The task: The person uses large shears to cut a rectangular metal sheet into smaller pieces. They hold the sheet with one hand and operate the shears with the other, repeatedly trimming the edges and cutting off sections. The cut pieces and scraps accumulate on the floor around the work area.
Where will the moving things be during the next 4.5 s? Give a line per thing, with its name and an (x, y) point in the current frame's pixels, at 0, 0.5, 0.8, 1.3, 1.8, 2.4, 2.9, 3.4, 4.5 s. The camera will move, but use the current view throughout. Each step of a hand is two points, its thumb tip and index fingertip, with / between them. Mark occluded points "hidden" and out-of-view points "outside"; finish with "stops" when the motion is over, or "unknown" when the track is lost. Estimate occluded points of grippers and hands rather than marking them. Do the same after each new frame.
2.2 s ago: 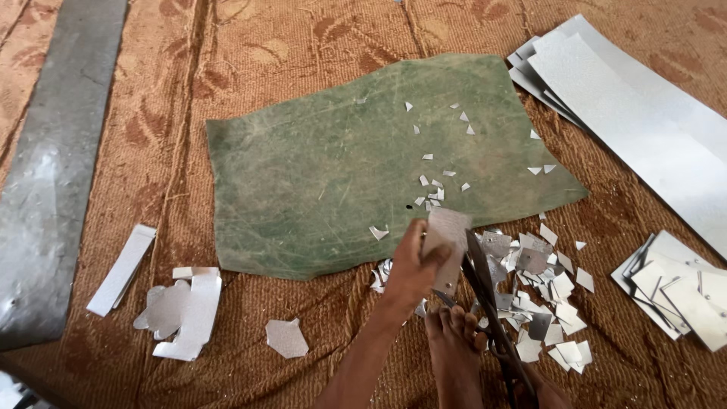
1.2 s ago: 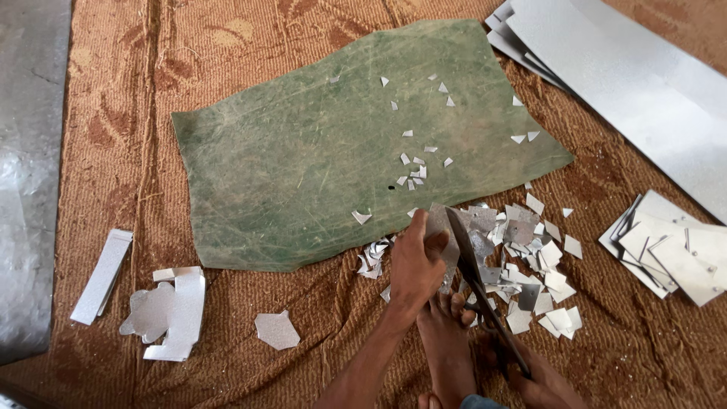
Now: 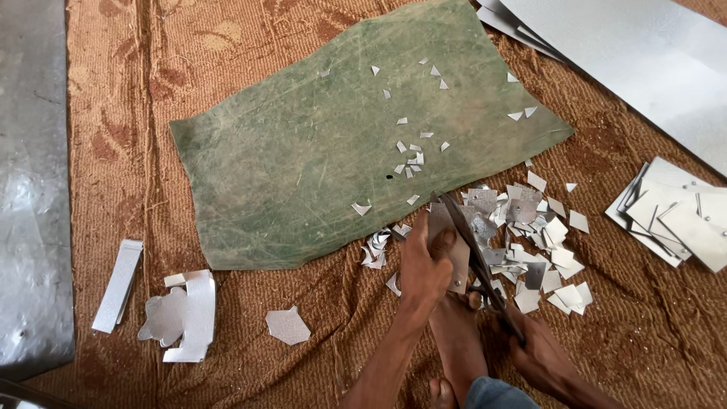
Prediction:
small metal plate, angular: (451, 248) (457, 261) (459, 269) (454, 275) (422, 241) (428, 250) (425, 238) (431, 247) (433, 235)
left hand: (446, 244)/(429, 208) (456, 249)/(435, 227) (460, 253)/(449, 237) (461, 253)/(444, 231) (441, 239)/(435, 228) (440, 248)/(440, 235) (438, 237)/(435, 230) (443, 247)/(443, 234) (433, 257)/(422, 209)
right hand: (512, 341)/(500, 318) (507, 351)/(501, 301) (516, 354)/(499, 309) (519, 357)/(498, 304) (510, 342)/(499, 324) (509, 342)/(497, 324) (511, 347)/(501, 312) (499, 331)/(498, 308) (531, 359)/(511, 307)

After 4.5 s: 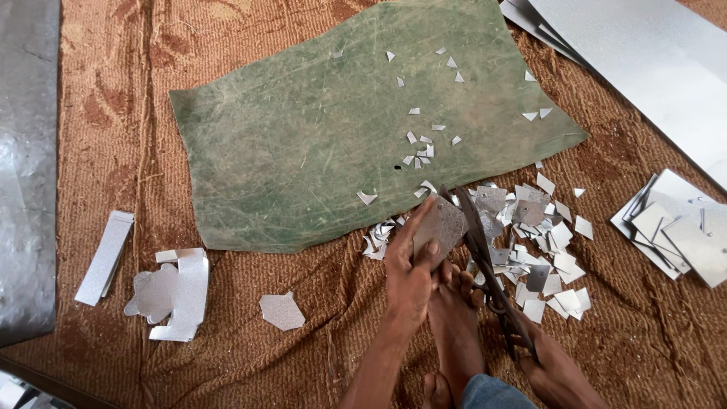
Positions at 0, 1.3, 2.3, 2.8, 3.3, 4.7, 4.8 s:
small metal plate, angular: (440, 231) (441, 228) (442, 222) (445, 215) (451, 225) (187, 314) (194, 312)
left hand: (437, 252)/(430, 202) (433, 238)/(429, 193) (427, 224)/(431, 203) (428, 211)/(444, 194) (433, 221)/(447, 203) (187, 305)/(173, 292) (190, 305)/(168, 292)
right hand: (523, 361)/(507, 308) (511, 349)/(500, 301) (517, 364)/(505, 311) (513, 357)/(502, 324) (512, 339)/(496, 313) (455, 293)/(447, 269) (449, 287)/(439, 264)

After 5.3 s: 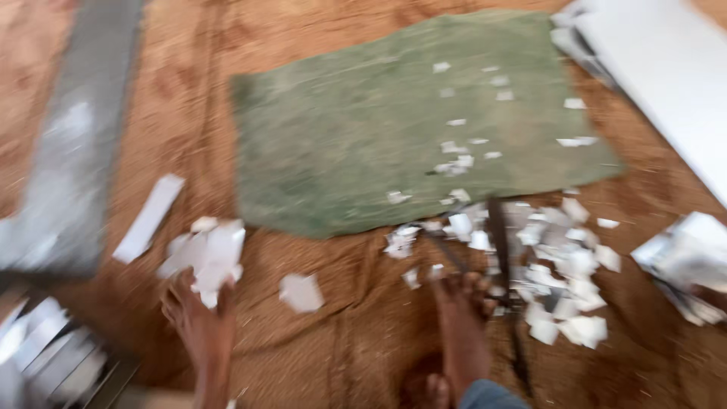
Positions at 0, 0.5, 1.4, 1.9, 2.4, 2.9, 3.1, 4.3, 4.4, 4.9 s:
small metal plate, oblong: hidden outside (461, 244) (481, 222) (485, 223) (481, 228) (482, 225) (484, 239) (484, 240) (487, 258)
left hand: (238, 280)/(196, 269) (486, 350)/(470, 310) (458, 234)/(449, 230) (464, 230)/(463, 198) (467, 228)/(467, 196) (471, 225)/(468, 202) (473, 227)/(475, 213) (480, 249)/(476, 222) (478, 249)/(470, 216) (486, 250)/(486, 248)
right hand: (607, 272)/(633, 245) (675, 279)/(724, 268) (502, 347)/(509, 338) (526, 383)/(516, 331) (518, 369)/(501, 335) (527, 380)/(515, 340) (530, 386)/(520, 350) (522, 373)/(506, 335) (528, 373)/(505, 341) (524, 378)/(506, 324)

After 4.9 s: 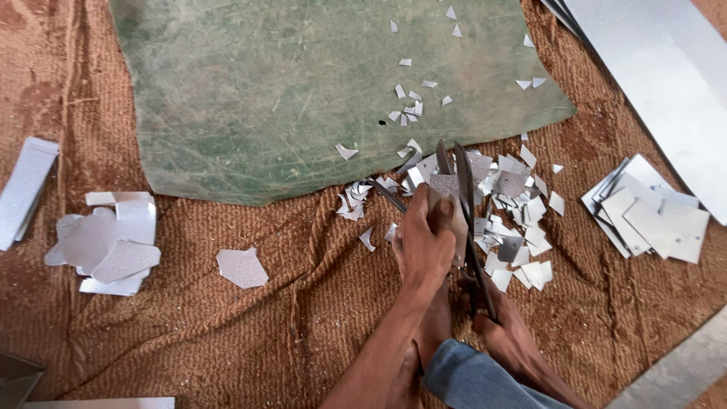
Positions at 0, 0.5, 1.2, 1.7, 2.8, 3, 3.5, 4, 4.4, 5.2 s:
small metal plate, oblong: (451, 216) (447, 220) (434, 217) (423, 185) (418, 177) (421, 164) (429, 169) (428, 173) (431, 186) (442, 176)
left hand: (445, 205)/(445, 203) (445, 214)/(446, 211) (423, 220)/(440, 180) (424, 185)/(433, 184) (423, 179)/(412, 169) (427, 171)/(419, 160) (438, 176)/(427, 164) (435, 185)/(419, 172) (441, 194)/(434, 195) (434, 195)/(424, 154)
right hand: (482, 325)/(464, 276) (482, 315)/(466, 282) (488, 310)/(478, 278) (475, 309)/(461, 292) (472, 320)/(464, 283) (467, 308)/(459, 286) (473, 328)/(461, 284) (470, 306)/(457, 286) (476, 314)/(463, 275) (476, 327)/(467, 272)

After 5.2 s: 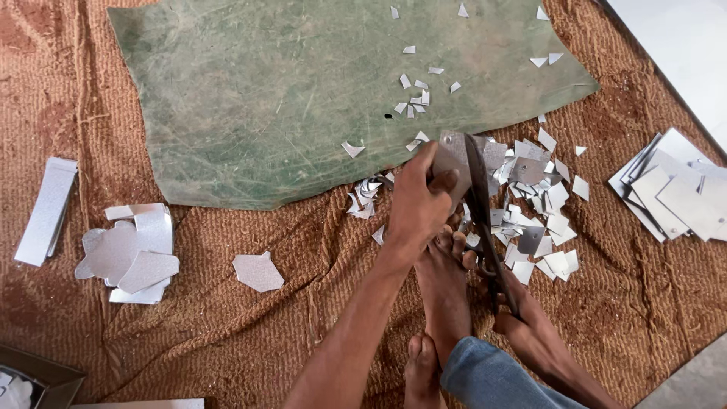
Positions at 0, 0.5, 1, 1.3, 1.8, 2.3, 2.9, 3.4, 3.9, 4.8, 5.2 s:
small metal plate, oblong: (454, 167) (453, 175) (452, 178) (455, 193) (458, 210) (458, 216) (449, 202) (440, 177) (430, 175) (446, 156) (447, 170)
left hand: (447, 188)/(435, 146) (454, 185)/(434, 152) (450, 202)/(436, 151) (455, 207)/(455, 183) (460, 210)/(459, 201) (463, 217)/(462, 197) (447, 209)/(449, 184) (437, 177)/(429, 168) (433, 171)/(414, 164) (449, 163)/(444, 159) (452, 174)/(446, 161)
right hand: (499, 321)/(487, 264) (509, 327)/(491, 280) (497, 302)/(481, 280) (501, 318)/(484, 274) (499, 320)/(482, 277) (495, 314)/(483, 276) (503, 316)/(485, 277) (501, 305)/(482, 279) (501, 309)/(484, 284) (494, 299)/(482, 293) (497, 316)/(486, 267)

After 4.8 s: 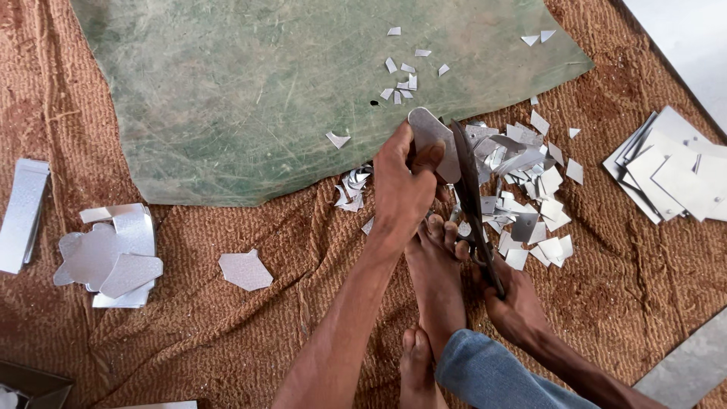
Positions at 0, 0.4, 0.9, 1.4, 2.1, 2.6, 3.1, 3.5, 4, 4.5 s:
large dark metal shears: (473, 208) (475, 212) (475, 213) (473, 211) (479, 213) (475, 221) (484, 228) (484, 228) (484, 228) (465, 224)
small metal plate, oblong: (435, 144) (436, 159) (439, 178) (445, 180) (370, 207) (114, 266) (114, 282) stops
small metal plate, rectangular: (683, 186) (683, 186) (683, 186) (683, 186) (683, 186) (683, 186) (683, 186) (683, 187) (504, 281) (368, 211)
left hand: (439, 151)/(433, 147) (442, 163)/(436, 149) (443, 179)/(441, 159) (449, 181)/(446, 186) (369, 207)/(366, 197) (150, 266)/(116, 251) (106, 242)/(82, 241) (397, 223)/(412, 233) (480, 279)/(459, 245) (362, 207)/(343, 192)
right hand: (489, 287)/(476, 281) (492, 305)/(480, 256) (491, 309)/(482, 256) (483, 288)/(478, 261) (487, 258)/(497, 242) (441, 226)/(445, 210) (626, 206)/(637, 191) (642, 182)/(681, 161) (520, 247)/(520, 237) (469, 293)/(481, 283)

